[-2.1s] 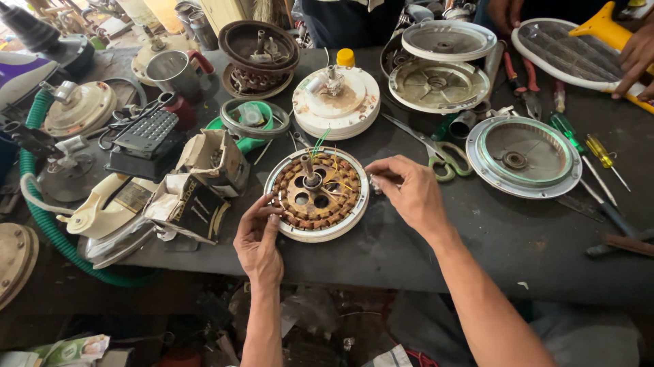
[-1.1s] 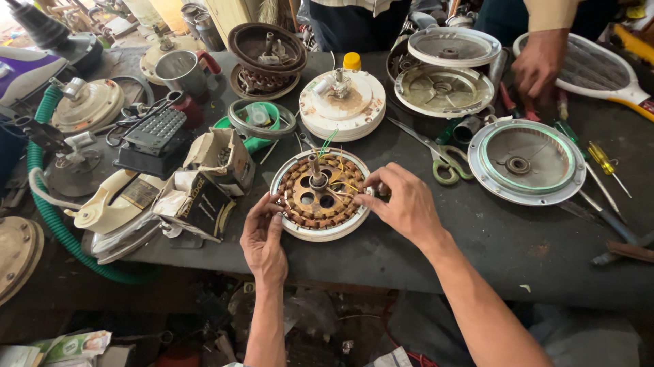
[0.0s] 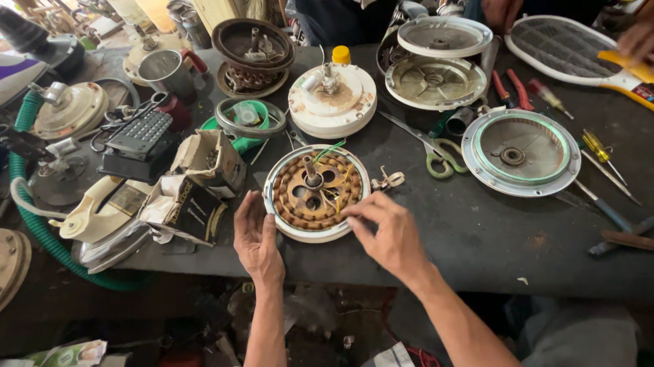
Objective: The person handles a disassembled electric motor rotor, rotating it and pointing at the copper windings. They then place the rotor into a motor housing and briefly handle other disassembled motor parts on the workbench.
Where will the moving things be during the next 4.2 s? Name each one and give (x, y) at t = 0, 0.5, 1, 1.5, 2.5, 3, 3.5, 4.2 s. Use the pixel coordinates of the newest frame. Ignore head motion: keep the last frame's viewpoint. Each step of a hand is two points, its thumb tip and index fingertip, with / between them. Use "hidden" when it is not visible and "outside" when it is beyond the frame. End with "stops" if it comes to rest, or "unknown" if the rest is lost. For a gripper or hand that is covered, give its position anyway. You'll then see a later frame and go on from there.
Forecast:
left hand: (272, 216)/(252, 194) (285, 216)/(264, 192) stops
right hand: (348, 221)/(347, 212) (379, 193)/(381, 187) (390, 188)/(390, 181) (360, 158)/(354, 151) (344, 154)/(359, 150) (345, 153)/(358, 145) (345, 155)/(358, 149) (362, 151)/(382, 148)

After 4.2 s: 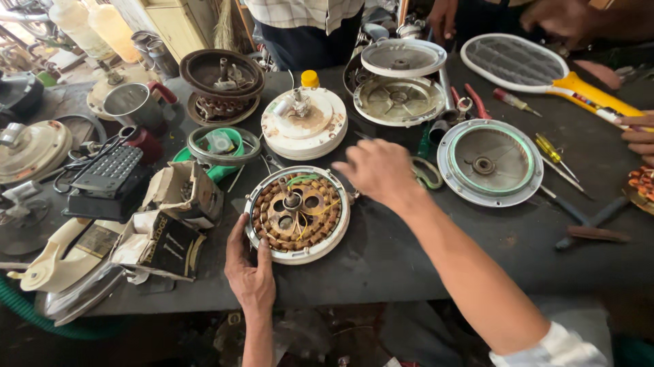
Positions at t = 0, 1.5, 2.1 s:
silver motor cover with green ring: (489, 162) (545, 144) (551, 150)
left hand: (265, 238)/(244, 215) (264, 237)/(244, 216) (296, 255)/(252, 218)
right hand: (339, 167)/(358, 163) (548, 177)/(555, 154) (555, 194)/(553, 162)

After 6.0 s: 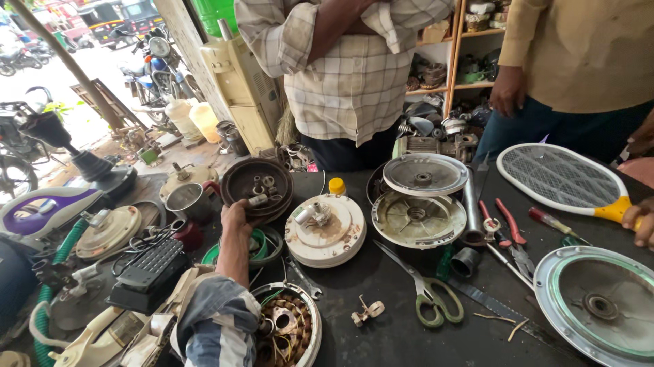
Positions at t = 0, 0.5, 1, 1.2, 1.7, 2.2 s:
dark brown motor cover holding small parts: (255, 188) (252, 185) (240, 156) (288, 178) outside outside
left hand: (247, 203)/(241, 196) (240, 198)/(234, 191) (227, 185)/(229, 181) (266, 228)/(263, 218) outside/(444, 361) outside

